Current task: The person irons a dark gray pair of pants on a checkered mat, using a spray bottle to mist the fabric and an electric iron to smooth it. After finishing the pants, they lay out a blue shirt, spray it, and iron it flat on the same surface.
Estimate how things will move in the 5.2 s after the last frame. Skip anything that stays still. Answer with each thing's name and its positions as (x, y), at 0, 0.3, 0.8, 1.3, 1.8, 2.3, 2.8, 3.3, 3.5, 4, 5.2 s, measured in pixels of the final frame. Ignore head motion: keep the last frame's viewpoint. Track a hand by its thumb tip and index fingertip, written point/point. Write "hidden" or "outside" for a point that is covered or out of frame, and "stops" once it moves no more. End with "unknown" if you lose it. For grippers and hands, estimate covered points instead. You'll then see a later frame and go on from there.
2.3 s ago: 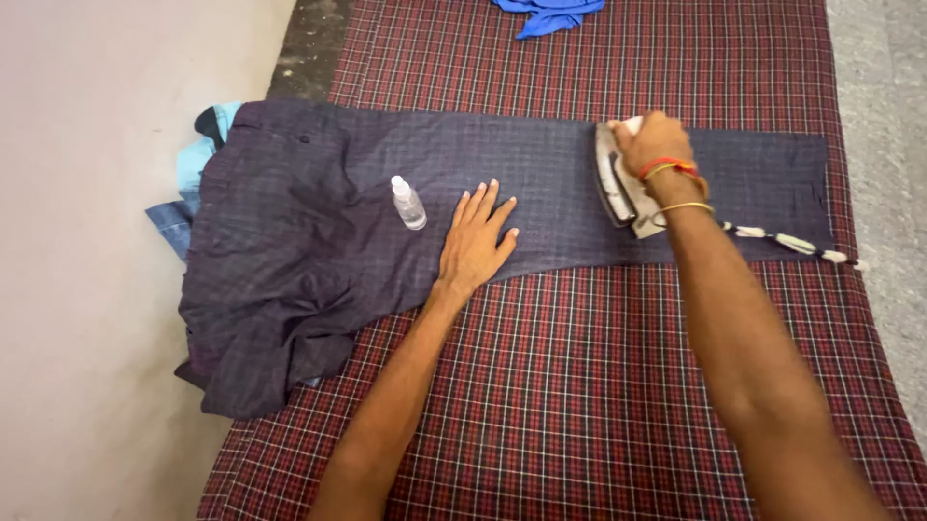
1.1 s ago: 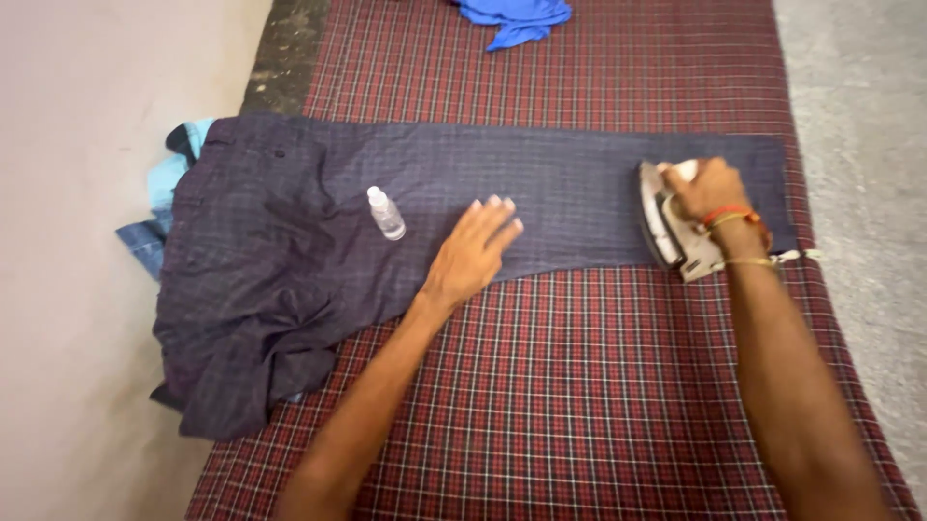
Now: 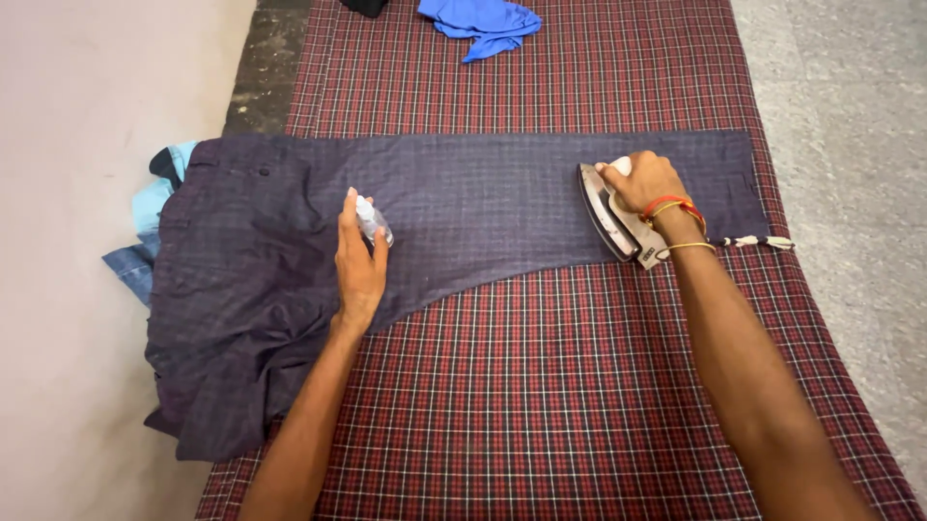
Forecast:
electric iron with white handle: (620, 211) (620, 213) (621, 214) (619, 213) (617, 213) (618, 212) (619, 206) (614, 194) (610, 221) (611, 247) (591, 257)
small clear spray bottle: (374, 223) (374, 222) (397, 230) (452, 234) (335, 221) (403, 233) (360, 223) stops
left hand: (380, 229)/(348, 191) (383, 232)/(349, 195) (404, 229)/(366, 183) (453, 212)/(444, 163) (350, 212)/(325, 184) (412, 232)/(408, 198) (371, 225)/(356, 190) (368, 222)/(342, 188) (369, 220)/(344, 188) stops
right hand: (601, 167)/(627, 178) (600, 166)/(631, 171) (602, 168)/(630, 175) (601, 169)/(630, 178) (600, 168)/(629, 175) (600, 168)/(628, 175) (605, 157)/(636, 168) (595, 155)/(627, 161) (588, 186)/(621, 188) (587, 209)/(618, 211) (571, 226)/(599, 217)

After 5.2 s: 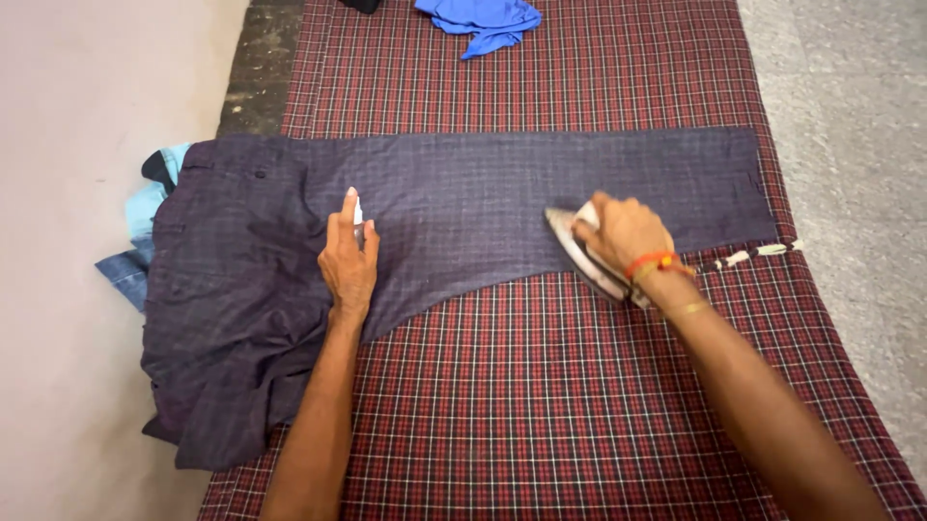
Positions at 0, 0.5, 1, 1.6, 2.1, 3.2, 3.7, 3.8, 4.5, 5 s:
electric iron with white handle: (594, 253) (581, 232) (578, 181) (658, 217) (683, 177) (573, 214) (557, 185) (551, 215) (529, 249) (538, 185)
right hand: (574, 223)/(601, 213) (560, 200)/(591, 189) (554, 144)/(587, 135) (644, 172)/(680, 177) (670, 133)/(705, 131) (554, 181)/(582, 171) (534, 159)/(557, 144) (527, 193)/(544, 179) (503, 226)/(532, 214) (519, 153)/(547, 142)

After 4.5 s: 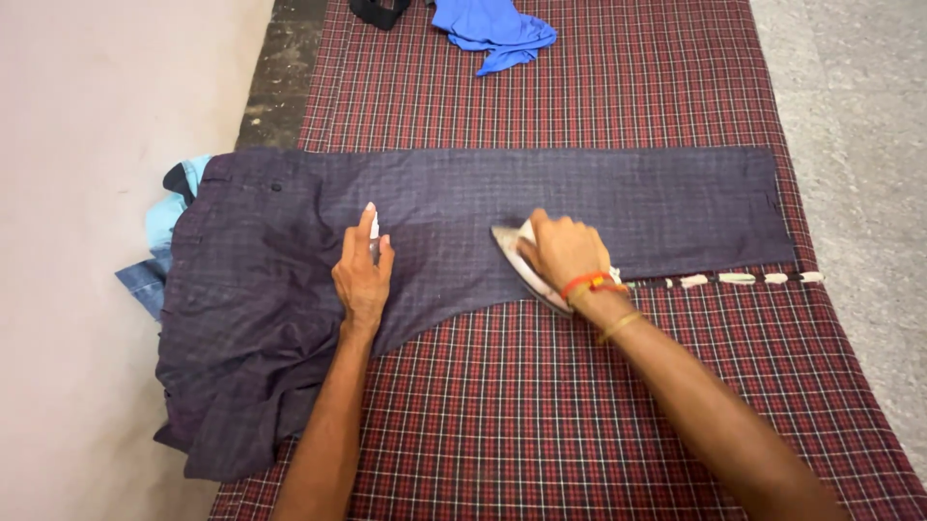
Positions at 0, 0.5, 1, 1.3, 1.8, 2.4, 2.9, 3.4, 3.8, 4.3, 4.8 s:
electric iron with white handle: (540, 265) (551, 201) (728, 210) (754, 248) (734, 289) (716, 225) (653, 295) (644, 281) (642, 268) stops
right hand: (515, 241)/(544, 229) (533, 168)/(561, 158) (724, 164)/(756, 174) (756, 200)/(787, 207) (731, 239)/(767, 251) (707, 183)/(739, 186) (639, 259)/(671, 259) (631, 244)/(662, 243) (628, 229)/(659, 227) (625, 226)/(657, 224) (624, 223)/(657, 220)

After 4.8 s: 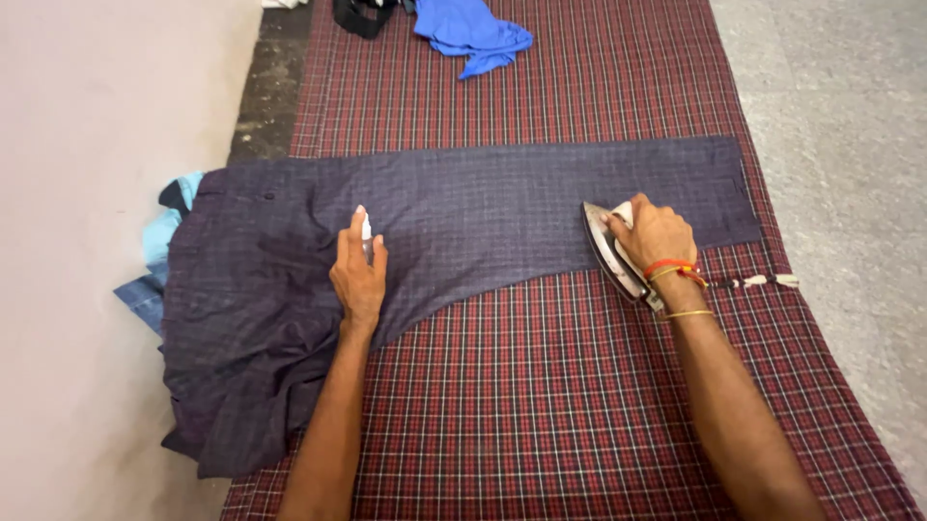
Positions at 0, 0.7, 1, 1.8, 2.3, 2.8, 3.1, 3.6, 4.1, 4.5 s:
electric iron with white handle: (621, 253) (626, 249) (633, 230) (577, 247) (712, 231) (598, 259) (522, 289) (599, 225) (711, 244) (670, 285)
right hand: (606, 216)/(638, 212) (614, 208)/(646, 209) (617, 185)/(648, 188) (552, 218)/(582, 210) (701, 188)/(734, 194) (576, 233)/(595, 225) (490, 275)/(511, 257) (579, 190)/(608, 184) (703, 201)/(735, 205) (653, 249)/(682, 249)

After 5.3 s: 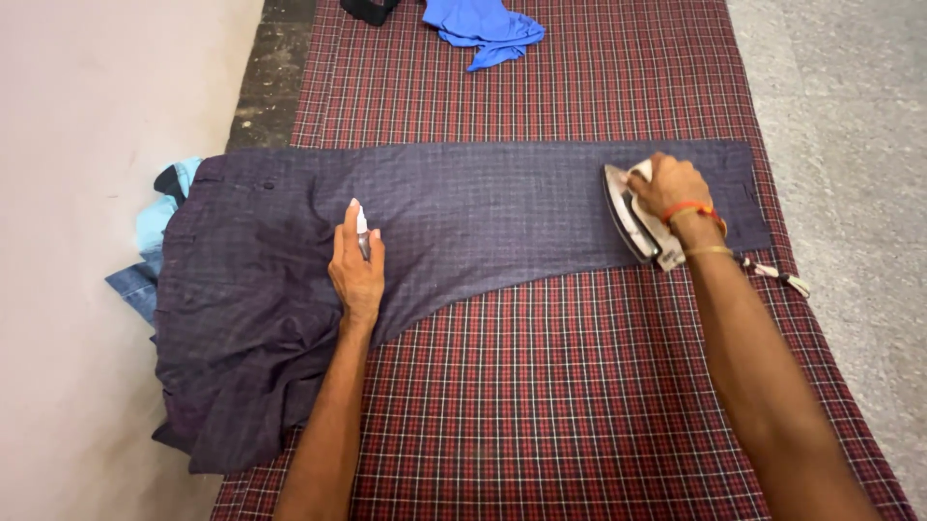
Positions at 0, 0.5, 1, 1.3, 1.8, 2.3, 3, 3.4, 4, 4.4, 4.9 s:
electric iron with white handle: (642, 214) (632, 274) (633, 215) (631, 222) (624, 282) (627, 219) (625, 286) (631, 250) (625, 244) (624, 276) (625, 220)
right hand: (627, 176)/(654, 170) (617, 240)/(647, 236) (620, 175)/(651, 177) (614, 185)/(641, 181) (609, 251)/(635, 244) (616, 181)/(641, 180) (612, 255)/(639, 252) (620, 212)/(648, 211) (611, 207)/(637, 202) (609, 244)/(638, 237) (614, 182)/(642, 181)

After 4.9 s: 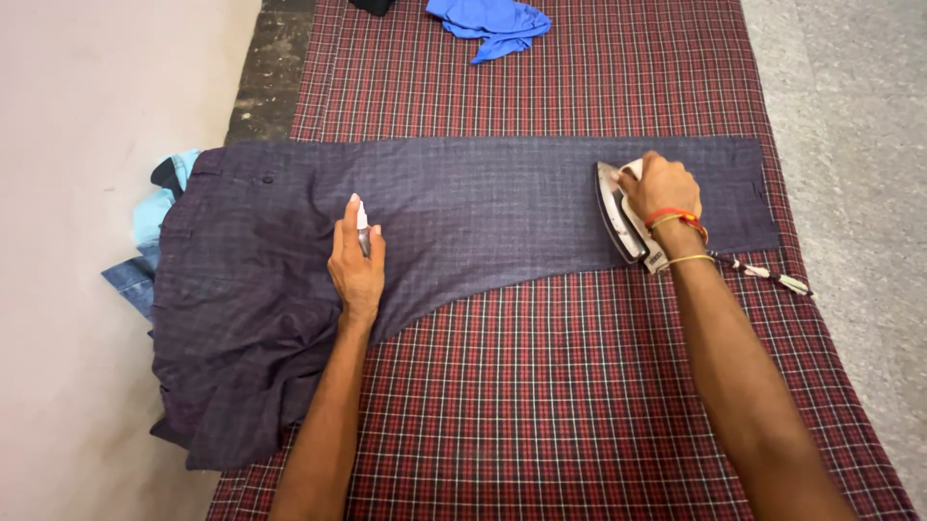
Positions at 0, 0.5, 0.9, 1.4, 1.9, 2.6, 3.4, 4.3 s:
electric iron with white handle: (629, 214) (625, 264) (620, 271) (613, 189) (480, 214) (641, 171) (568, 254) (645, 189)
right hand: (619, 176)/(647, 175) (611, 231)/(639, 226) (609, 237)/(638, 231) (593, 152)/(617, 145) (431, 219)/(463, 203) (598, 167)/(631, 137) (529, 263)/(555, 247) (611, 191)/(635, 161)

